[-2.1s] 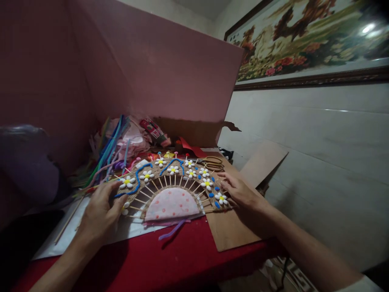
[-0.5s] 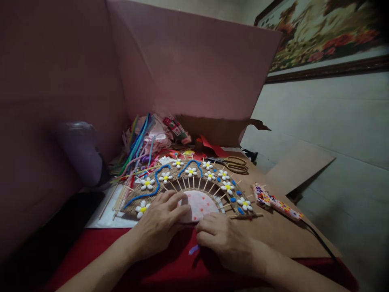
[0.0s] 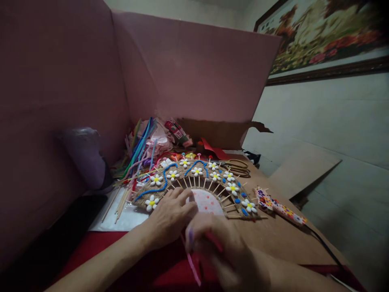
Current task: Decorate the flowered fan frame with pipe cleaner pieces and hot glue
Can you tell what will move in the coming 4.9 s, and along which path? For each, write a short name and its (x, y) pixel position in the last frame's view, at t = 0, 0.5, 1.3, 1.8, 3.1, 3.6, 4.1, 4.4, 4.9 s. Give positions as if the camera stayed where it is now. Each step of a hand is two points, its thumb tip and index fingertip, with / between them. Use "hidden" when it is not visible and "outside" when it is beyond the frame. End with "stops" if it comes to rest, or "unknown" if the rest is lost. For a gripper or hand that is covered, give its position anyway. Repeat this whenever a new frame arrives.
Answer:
purple pipe cleaner piece: (191, 237) (200, 181) (192, 174) (165, 155) hidden hidden hidden hidden hidden
pink pipe cleaner piece: (193, 267) (193, 267) (188, 251) (193, 183) hidden hidden hidden hidden hidden
left hand: (190, 214)/(197, 209) (186, 200)/(187, 204) (174, 197)/(178, 196) (157, 178)/(158, 177) (150, 155)/(147, 158) (154, 160)/(155, 162) (160, 160)/(158, 155) stops
right hand: (198, 236)/(192, 244) (209, 172)/(208, 175) (207, 255)/(201, 255) (190, 183)/(192, 186) (191, 201)/(187, 201) (191, 203)/(186, 201) stops

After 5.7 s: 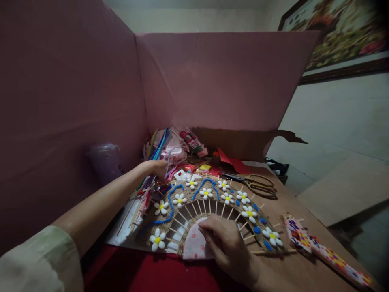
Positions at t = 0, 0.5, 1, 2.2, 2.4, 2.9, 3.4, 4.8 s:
left hand: (171, 177)/(169, 176) (168, 181)/(168, 178) (170, 168)/(167, 168) (167, 179)/(162, 180) (165, 175)/(162, 177) (164, 176)/(164, 177) (165, 190)/(166, 187) unknown

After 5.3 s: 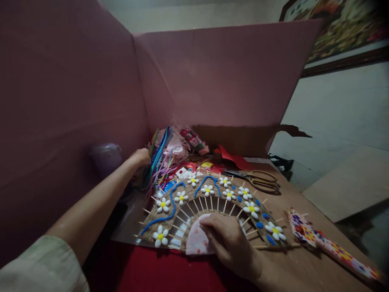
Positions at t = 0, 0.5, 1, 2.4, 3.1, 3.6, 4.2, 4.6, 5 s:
long mint green pipe cleaner: hidden hidden (193, 159) (212, 191) (194, 171) (199, 177) (200, 180) (138, 192) (143, 216)
short mint green pipe cleaner piece: hidden hidden hidden (239, 185) (243, 175) (238, 189) (223, 193) (229, 190) (219, 206)
left hand: (152, 162)/(148, 160) (148, 151)/(150, 148) (186, 147)/(187, 144) (190, 199)/(193, 206) (187, 189)/(182, 189) (184, 190)/(184, 188) (184, 190)/(186, 190) (131, 196)/(130, 200) (198, 194)/(199, 206)
right hand: (207, 229)/(201, 229) (207, 230)/(200, 230) (220, 214)/(211, 215) (260, 175)/(252, 188) (247, 176)/(243, 173) (237, 183)/(235, 185) (232, 195)/(230, 197) (232, 194)/(231, 194) (224, 196)/(224, 197)

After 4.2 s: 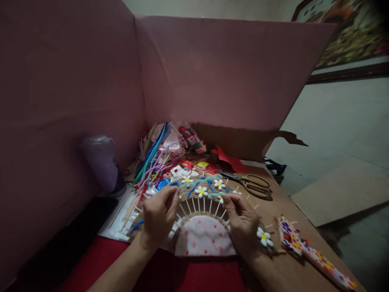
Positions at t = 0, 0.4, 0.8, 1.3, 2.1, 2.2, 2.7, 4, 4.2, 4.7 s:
long mint green pipe cleaner: (194, 182) (129, 189) (132, 214) stops
short mint green pipe cleaner piece: (216, 196) (222, 194) (211, 209) (223, 198) (216, 192) (218, 193) (226, 199) (220, 195) (221, 207) (227, 220)
left hand: (177, 191)/(179, 191) (121, 192)/(121, 197) (191, 197)/(191, 209) (223, 210)/(218, 220) (216, 208)/(212, 216) (217, 208)/(213, 217) (219, 220)/(220, 232) (219, 212)/(217, 219) (222, 214)/(221, 222) (226, 224)/(228, 232)
right hand: (224, 199)/(223, 201) (225, 198)/(224, 199) (217, 200)/(217, 201) (223, 192)/(224, 197) (247, 183)/(240, 187) (235, 189)/(228, 191) (225, 193)/(225, 199) (239, 189)/(229, 193) (224, 195)/(221, 200) (226, 194)/(226, 202)

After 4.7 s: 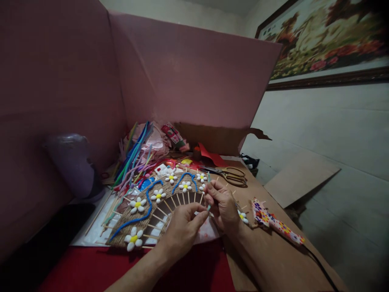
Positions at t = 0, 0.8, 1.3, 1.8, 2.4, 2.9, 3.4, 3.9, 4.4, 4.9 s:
short mint green pipe cleaner piece: (208, 207) (192, 193) (192, 193) (195, 196) (194, 194) (193, 197) (193, 197) (193, 196) (191, 196) (194, 195)
left hand: (208, 210)/(210, 218) (187, 196)/(193, 198) (192, 196)/(196, 198) (196, 197)/(196, 198) (193, 197)/(195, 201) (190, 195)/(192, 203) (190, 195)/(193, 198) (189, 197)/(193, 203) (188, 195)/(191, 201) (193, 198)/(195, 200)
right hand: (207, 183)/(208, 191) (196, 196)/(197, 199) (194, 195)/(195, 200) (196, 195)/(198, 203) (195, 196)/(196, 202) (195, 199)/(195, 204) (195, 196)/(195, 200) (192, 196)/(195, 202) (194, 195)/(195, 200) (194, 195)/(197, 200)

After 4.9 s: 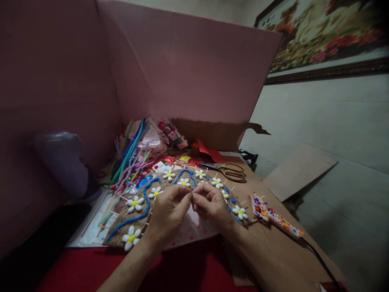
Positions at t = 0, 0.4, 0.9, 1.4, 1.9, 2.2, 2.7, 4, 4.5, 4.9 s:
left hand: (191, 195)/(193, 197) (191, 195)/(193, 196) (193, 195)/(196, 195) (193, 196)/(195, 202) (191, 195)/(193, 204) (193, 194)/(193, 203) (193, 193)/(192, 204) (132, 167)/(131, 173) (143, 160)/(146, 159) (174, 175)/(177, 174)

